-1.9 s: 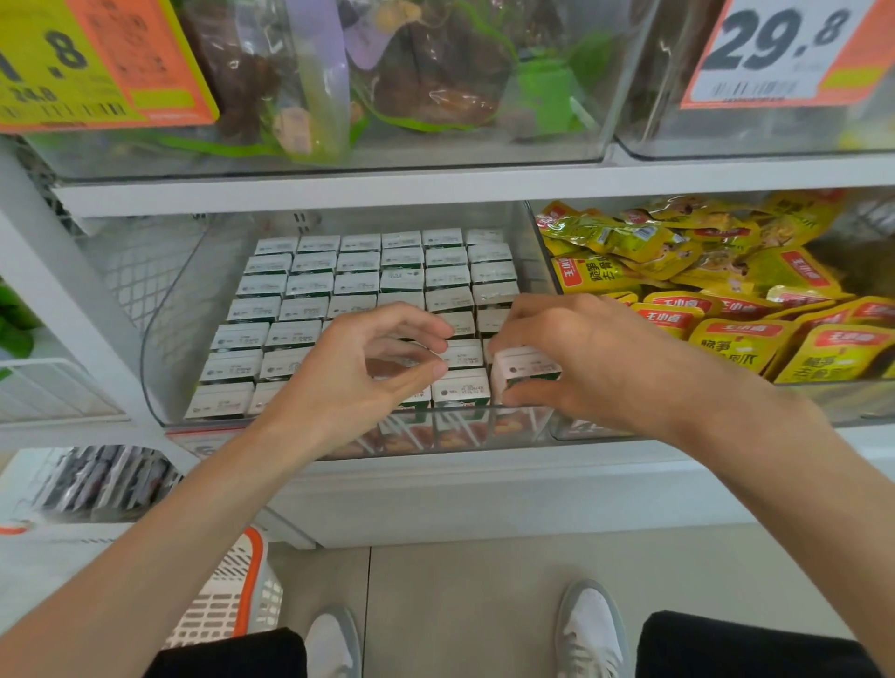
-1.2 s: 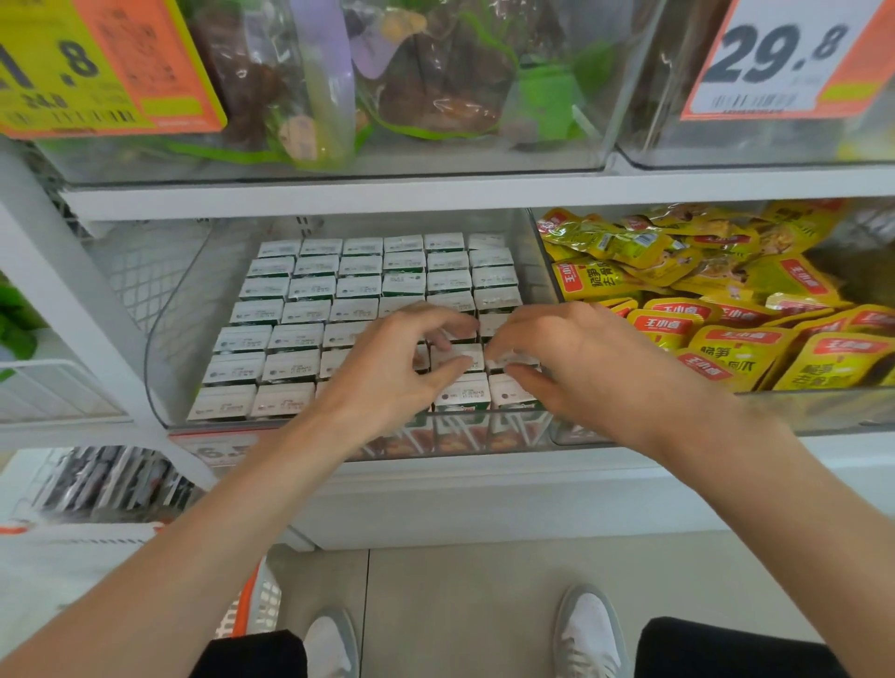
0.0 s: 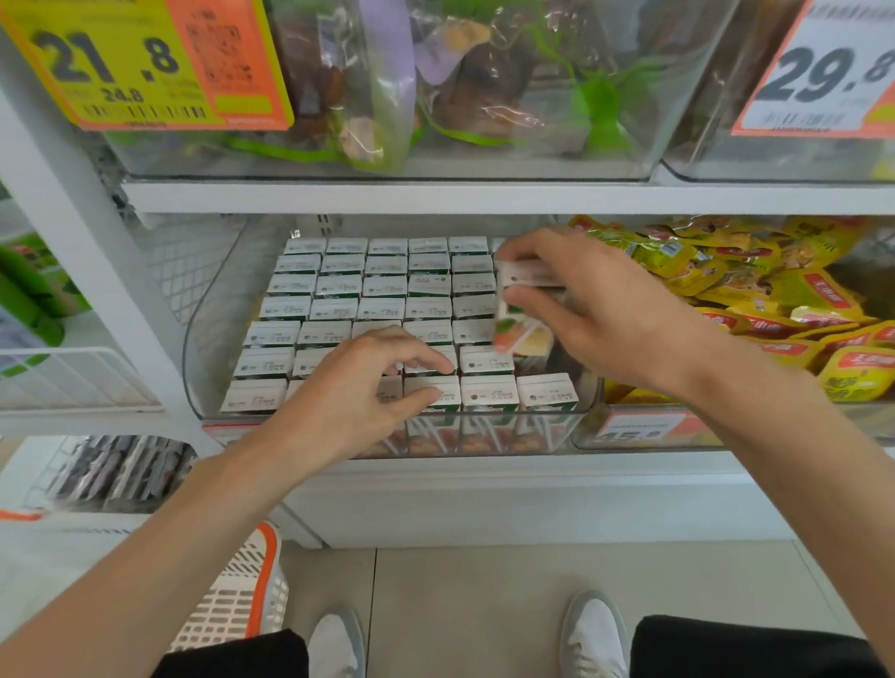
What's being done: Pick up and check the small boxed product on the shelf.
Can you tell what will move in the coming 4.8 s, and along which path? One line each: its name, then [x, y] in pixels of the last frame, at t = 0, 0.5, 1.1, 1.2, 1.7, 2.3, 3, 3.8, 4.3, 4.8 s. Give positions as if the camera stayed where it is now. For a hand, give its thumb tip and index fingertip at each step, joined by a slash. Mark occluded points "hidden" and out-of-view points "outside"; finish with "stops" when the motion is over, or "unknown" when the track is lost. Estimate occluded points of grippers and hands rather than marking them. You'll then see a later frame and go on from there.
small juice carton with orange picture: [527, 308] [436, 350] [411, 336] [413, 337] [427, 324] [433, 353] [421, 340] [427, 335] stops
left hand: [440, 395]/[456, 366] [418, 360]/[426, 315] [394, 321]/[408, 316] [386, 307]/[410, 309] [393, 328]/[413, 302] [411, 343]/[424, 334] [415, 342]/[431, 324] [410, 350]/[419, 314] [416, 339]/[424, 311] [419, 364]/[406, 298]
right hand: [511, 291]/[507, 261] [440, 304]/[425, 287] [435, 340]/[437, 320] [436, 340]/[439, 316] [460, 335]/[452, 326] [451, 359]/[453, 331] [441, 356]/[440, 333] [440, 354]/[447, 326] [446, 357]/[446, 323] [437, 365]/[424, 332]

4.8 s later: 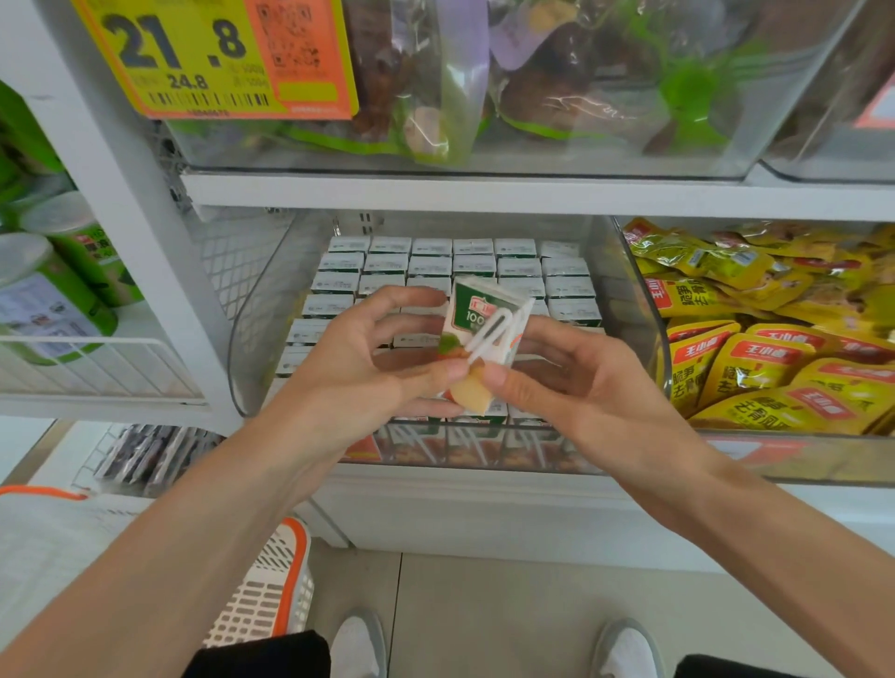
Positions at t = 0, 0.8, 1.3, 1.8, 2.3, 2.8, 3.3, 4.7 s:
small juice carton with orange picture: [482, 343] [485, 339] [503, 337] [498, 327] [502, 316] [560, 330] [617, 338] [581, 368]
left hand: [469, 373]/[458, 301] [474, 382]/[454, 328] [451, 326]/[490, 279] [448, 305]/[487, 279] [493, 348]/[485, 284] [524, 360]/[514, 275] [492, 357]/[516, 336] [472, 365]/[497, 343]
right hand: [489, 375]/[475, 338] [499, 381]/[499, 325] [524, 306]/[505, 320] [518, 313]/[483, 328] [499, 359]/[508, 301] [547, 324]/[536, 274] [610, 324]/[588, 283] [549, 364]/[538, 334]

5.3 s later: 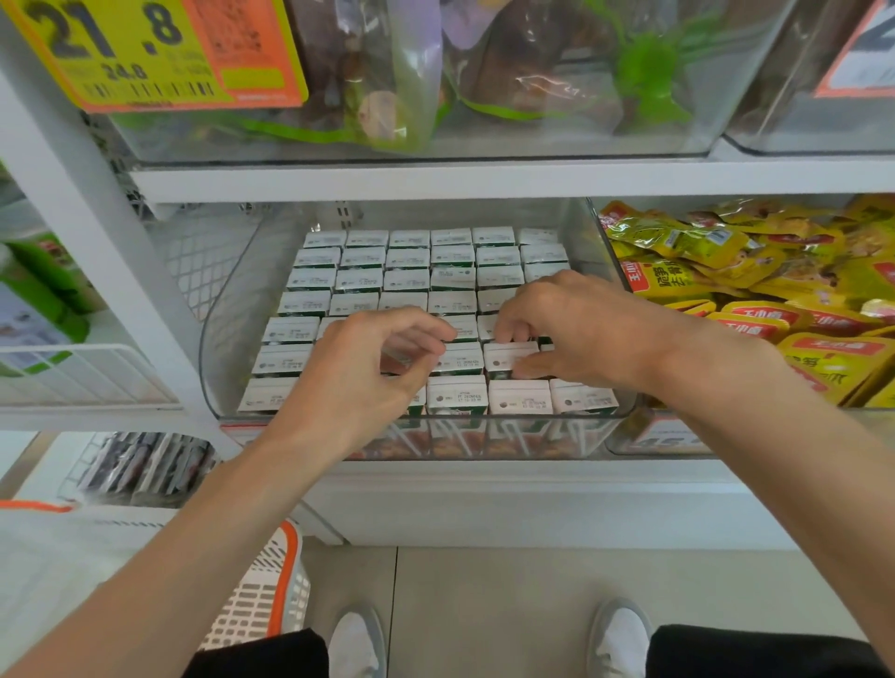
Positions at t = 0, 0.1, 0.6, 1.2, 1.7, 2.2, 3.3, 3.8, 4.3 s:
small juice carton with apple picture: [512, 356] [511, 356] [469, 318] [396, 326] [408, 314] [403, 321] [403, 327] [414, 322] [398, 329]
left hand: [438, 357]/[459, 336] [436, 356]/[457, 336] [446, 323]/[458, 278] [368, 314]/[394, 299] [380, 324]/[387, 284] [391, 325]/[394, 300] [389, 321]/[401, 298] [377, 317]/[396, 295] [394, 316]/[416, 304]
right hand: [511, 368]/[494, 331] [510, 366]/[495, 333] [477, 290]/[462, 262] [417, 330]/[429, 299] [446, 315]/[438, 313] [419, 337]/[412, 304] [426, 330]/[420, 289] [438, 324]/[436, 305] [413, 335]/[425, 301]

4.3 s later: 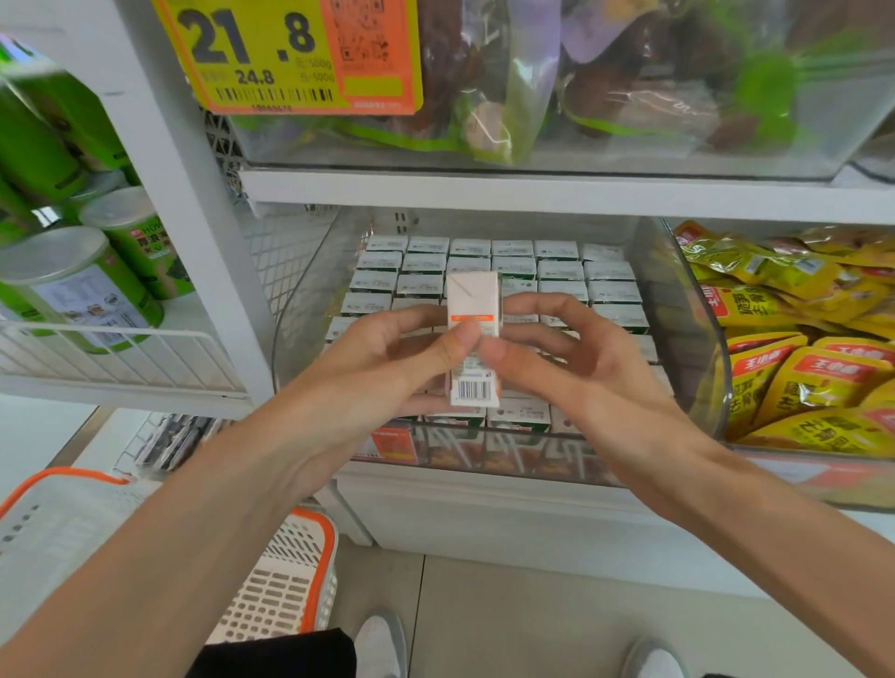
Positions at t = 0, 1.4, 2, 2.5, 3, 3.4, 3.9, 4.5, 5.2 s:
small juice carton with apple picture: [474, 340] [494, 348] [490, 330] [508, 321] [495, 322] [522, 331] [485, 311] [573, 333] [578, 370]
left hand: [475, 326]/[490, 315] [504, 378]/[481, 314] [452, 306]/[474, 258] [451, 309]/[481, 274] [450, 305]/[472, 280] [478, 329]/[495, 273] [489, 358]/[470, 279] [512, 361]/[510, 287] [500, 367]/[520, 333]
right hand: [489, 346]/[498, 313] [509, 376]/[499, 307] [519, 323]/[527, 270] [536, 301]/[491, 336] [526, 299]/[529, 286] [524, 337]/[465, 337] [504, 348]/[503, 287] [580, 321]/[569, 275] [580, 386]/[555, 349]

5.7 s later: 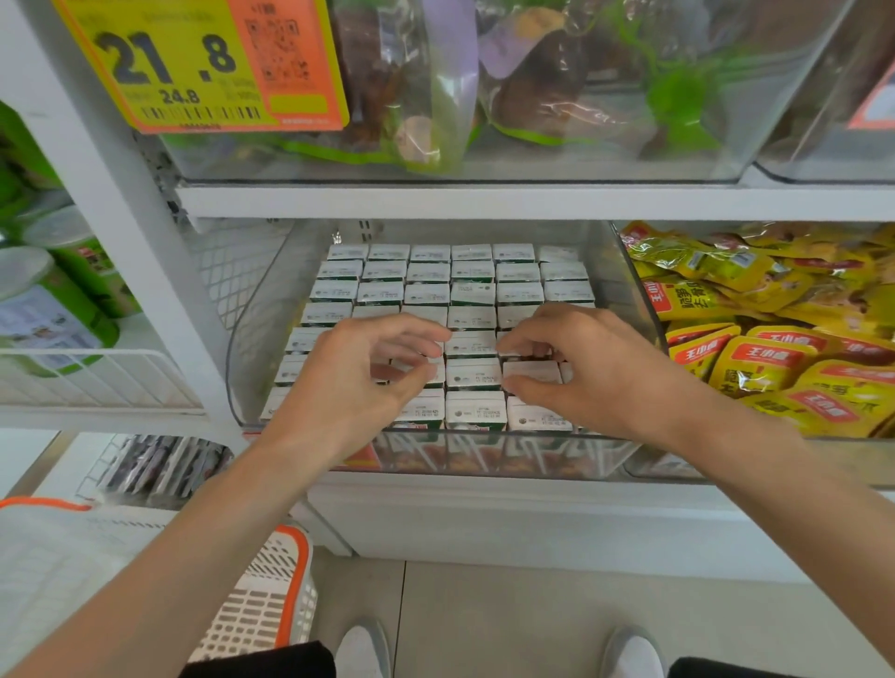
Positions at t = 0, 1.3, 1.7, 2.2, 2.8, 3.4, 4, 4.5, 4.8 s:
small juice carton with apple picture: [473, 372] [474, 365] [463, 332] [417, 320] [423, 329] [451, 339] [434, 342] [432, 348] [434, 349]
left hand: [435, 370]/[453, 337] [407, 392]/[425, 370] [435, 378]/[433, 316] [404, 335]/[422, 319] [389, 333]/[413, 314] [439, 347]/[450, 327] [412, 339]/[440, 341] [424, 353]/[422, 336] [413, 346]/[421, 322]
right hand: [503, 374]/[495, 345] [470, 371]/[461, 343] [475, 297]/[463, 270] [449, 340]/[451, 318] [455, 345]/[459, 322] [490, 330]/[462, 335] [443, 341]/[445, 327] [456, 344]/[436, 339] [457, 358]/[455, 323]

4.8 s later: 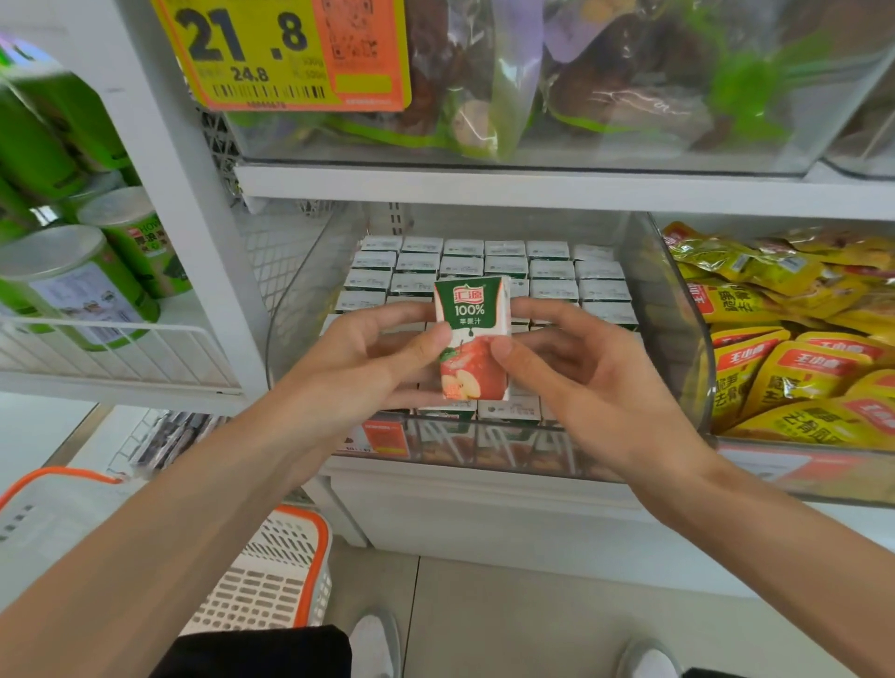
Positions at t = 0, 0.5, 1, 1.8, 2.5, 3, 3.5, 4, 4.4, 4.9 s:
small juice carton with apple picture: [473, 338] [474, 337] [481, 338] [483, 340] [474, 333] [471, 321] [486, 316] [488, 325] [473, 321] [467, 335]
left hand: [452, 334]/[459, 312] [440, 340]/[455, 307] [470, 354]/[472, 294] [469, 391]/[456, 305] [480, 380]/[454, 301] [491, 368]/[465, 286] [478, 360]/[460, 281] [489, 367]/[477, 285] [463, 365]/[437, 297] [462, 367]/[464, 309]
right hand: [496, 347]/[496, 313] [504, 345]/[504, 314] [508, 324]/[493, 319] [481, 393]/[486, 308] [468, 383]/[487, 292] [504, 318]/[505, 277] [536, 319]/[516, 313] [526, 335]/[494, 322] [511, 332]/[523, 282] [499, 371]/[503, 309]

